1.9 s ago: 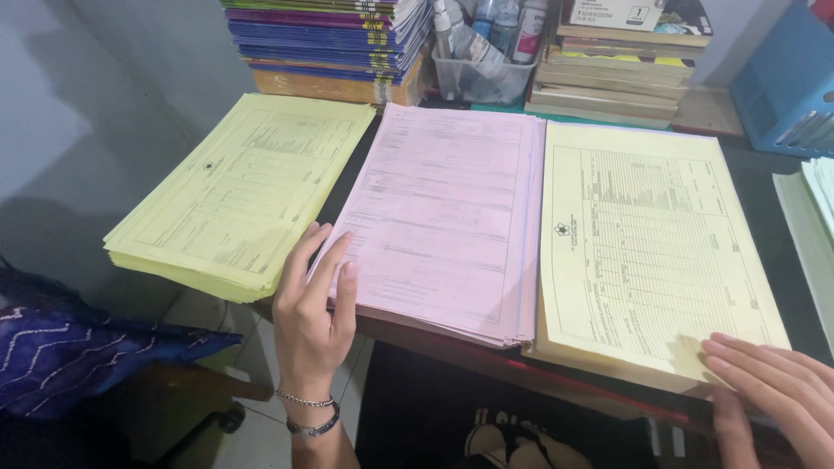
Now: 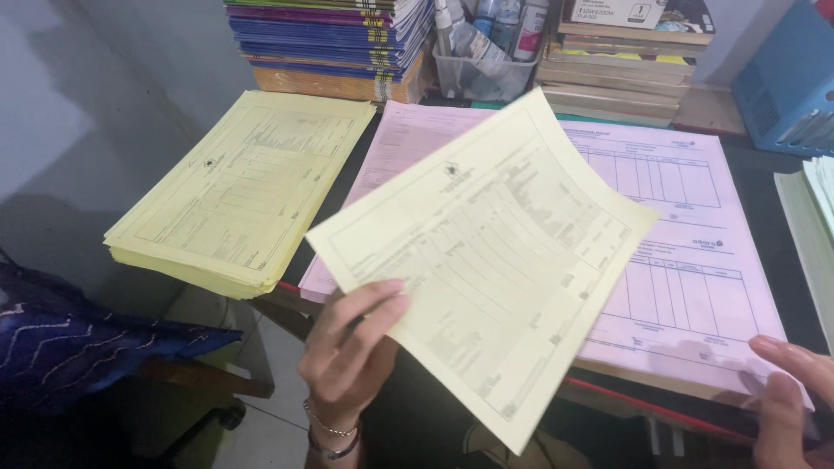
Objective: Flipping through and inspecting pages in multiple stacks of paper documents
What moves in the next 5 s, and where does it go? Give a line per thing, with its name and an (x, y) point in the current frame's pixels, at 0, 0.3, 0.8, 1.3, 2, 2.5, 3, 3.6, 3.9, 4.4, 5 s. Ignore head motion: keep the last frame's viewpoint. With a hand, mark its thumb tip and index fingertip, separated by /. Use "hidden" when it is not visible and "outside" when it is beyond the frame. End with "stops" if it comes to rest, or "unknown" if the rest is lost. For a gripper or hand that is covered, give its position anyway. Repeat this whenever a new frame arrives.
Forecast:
yellow form with emblem: (485, 261) (349, 189) (232, 183) (251, 195) (249, 185) stops
pink form with two tables: (678, 254) (678, 254) (678, 254) (678, 254) (678, 254) (678, 254) (647, 241) (650, 251) (650, 248) (624, 272) (463, 207)
left hand: (397, 312)/(398, 304) (284, 281)/(258, 278) (174, 276)/(176, 269) (187, 277)/(203, 260) (213, 295)/(227, 256) (221, 278)/(229, 247) (219, 276)/(230, 251) (218, 279)/(227, 251) (277, 282)/(280, 263) (534, 371)/(550, 361) (388, 289)/(389, 279)
right hand: (784, 377)/(757, 348) (763, 359)/(752, 338) (755, 352)/(742, 336) (755, 352)/(742, 339) (747, 354)/(741, 335) (741, 350)/(732, 339) (735, 373)/(705, 357) (773, 418)/(729, 369) (773, 420)/(737, 372) (646, 451)/(661, 416) (731, 373)/(742, 340)

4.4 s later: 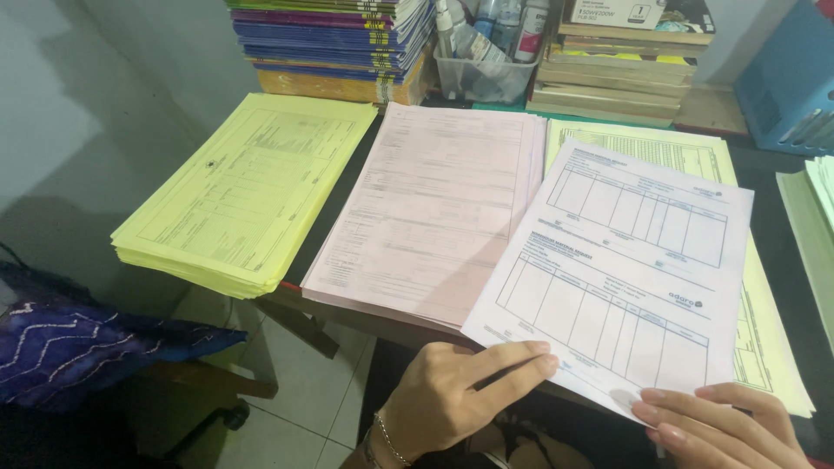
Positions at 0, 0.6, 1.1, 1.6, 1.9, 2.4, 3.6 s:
pink form with two tables: (619, 271) (462, 207) (423, 211) (424, 208) (427, 205) (434, 207) (419, 207)
pale yellow-green grid form: (762, 313) (762, 313) (762, 313) (762, 313) (762, 313) (762, 313) (641, 239)
left hand: (532, 369)/(548, 360) (388, 288)/(389, 278) (388, 302)/(380, 282) (381, 274)/(359, 242) (353, 263)/(353, 243) (358, 261)/(353, 237) (347, 258)/(352, 234)
right hand: (645, 450)/(660, 415) (730, 373)/(741, 340) (727, 372)/(726, 343) (726, 370)/(716, 344) (725, 370)/(721, 346) (728, 369)/(721, 351) (730, 368)/(698, 355)

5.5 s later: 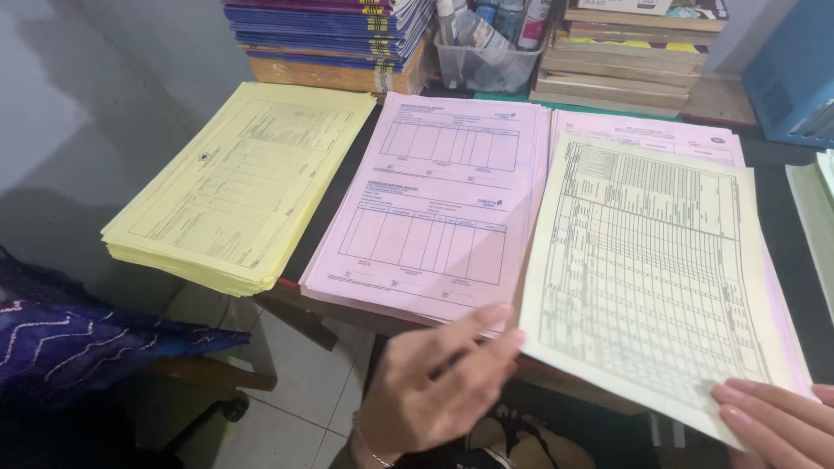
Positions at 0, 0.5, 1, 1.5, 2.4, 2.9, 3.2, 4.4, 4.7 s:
pale yellow-green grid form: hidden (578, 291) (371, 231) (268, 197) (264, 193) (264, 193) (268, 185) (247, 177) (240, 177)
left hand: (506, 354)/(511, 338) (507, 352)/(515, 341) (325, 275)/(320, 265) (220, 260)/(218, 242) (206, 263)/(216, 239) (208, 260)/(214, 239) (201, 283)/(220, 237) (166, 270)/(179, 250) (171, 267)/(178, 247)

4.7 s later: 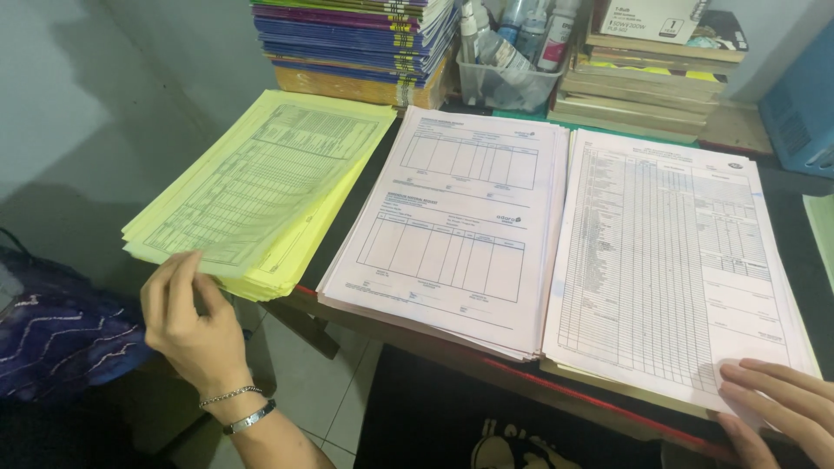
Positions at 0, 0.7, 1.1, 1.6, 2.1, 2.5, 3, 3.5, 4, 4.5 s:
pink form with dense grid: (672, 267) (675, 262) (679, 269) (677, 273) (661, 288) (615, 304) (458, 225) (471, 219) (467, 220) (469, 227)
left hand: (189, 270)/(197, 251) (238, 275)/(244, 244) (237, 273)/(245, 243) (248, 278)/(255, 246) (570, 411)/(583, 385) (520, 386)/(525, 371) (399, 281)/(397, 272) (431, 312)/(424, 294) (387, 285)/(380, 254) (381, 283)/(373, 263)
right hand: (723, 426)/(720, 380) (748, 412)/(726, 382) (777, 452)/(745, 408) (783, 451)/(755, 413) (677, 468)/(669, 437) outside/(735, 430) (726, 417)/(735, 394) (719, 415)/(728, 393) (723, 409)/(731, 391) (733, 422)/(725, 394)

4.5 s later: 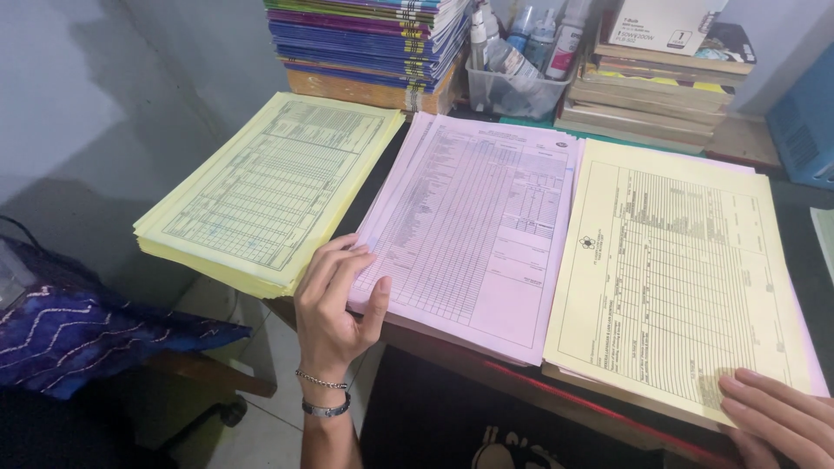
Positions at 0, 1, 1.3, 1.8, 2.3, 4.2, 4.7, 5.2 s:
yellow form with emblem: (671, 271) (677, 270) (681, 276) (682, 280) (668, 298) (281, 187) stops
left hand: (384, 280)/(377, 262) (384, 282)/(384, 253) (362, 277)/(382, 251) (364, 274)/(382, 251) (551, 435)/(576, 416) (233, 260)/(242, 243) (227, 267)/(241, 240) (244, 260)/(255, 236)
right hand: (729, 428)/(722, 400) (772, 442)/(742, 404) (778, 455)/(753, 411) (785, 450)/(774, 418) outside/(709, 468) (770, 410)/(755, 385) stops

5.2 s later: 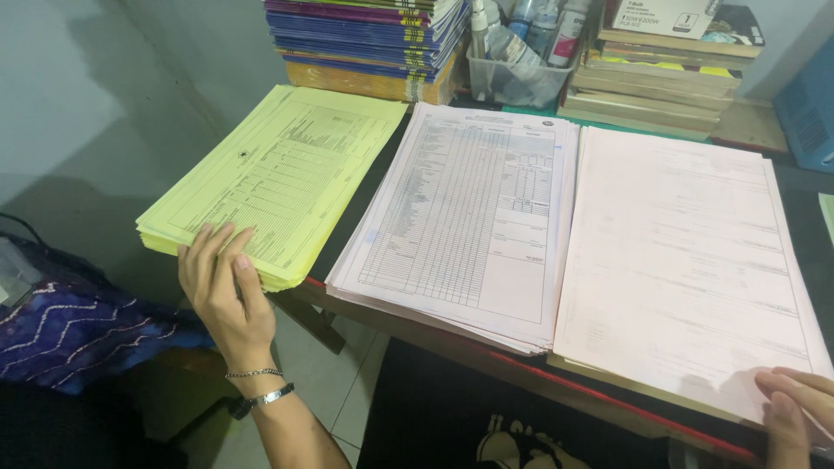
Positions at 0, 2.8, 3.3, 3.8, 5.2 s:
left hand: (240, 258)/(250, 233) (394, 313)/(393, 275) (389, 299)/(384, 283) (397, 304)/(400, 314) (362, 277)/(372, 304)
right hand: (778, 400)/(764, 381) (793, 422)/(772, 384) (788, 396)/(766, 379) (785, 420)/(770, 383) (792, 404)/(777, 387)

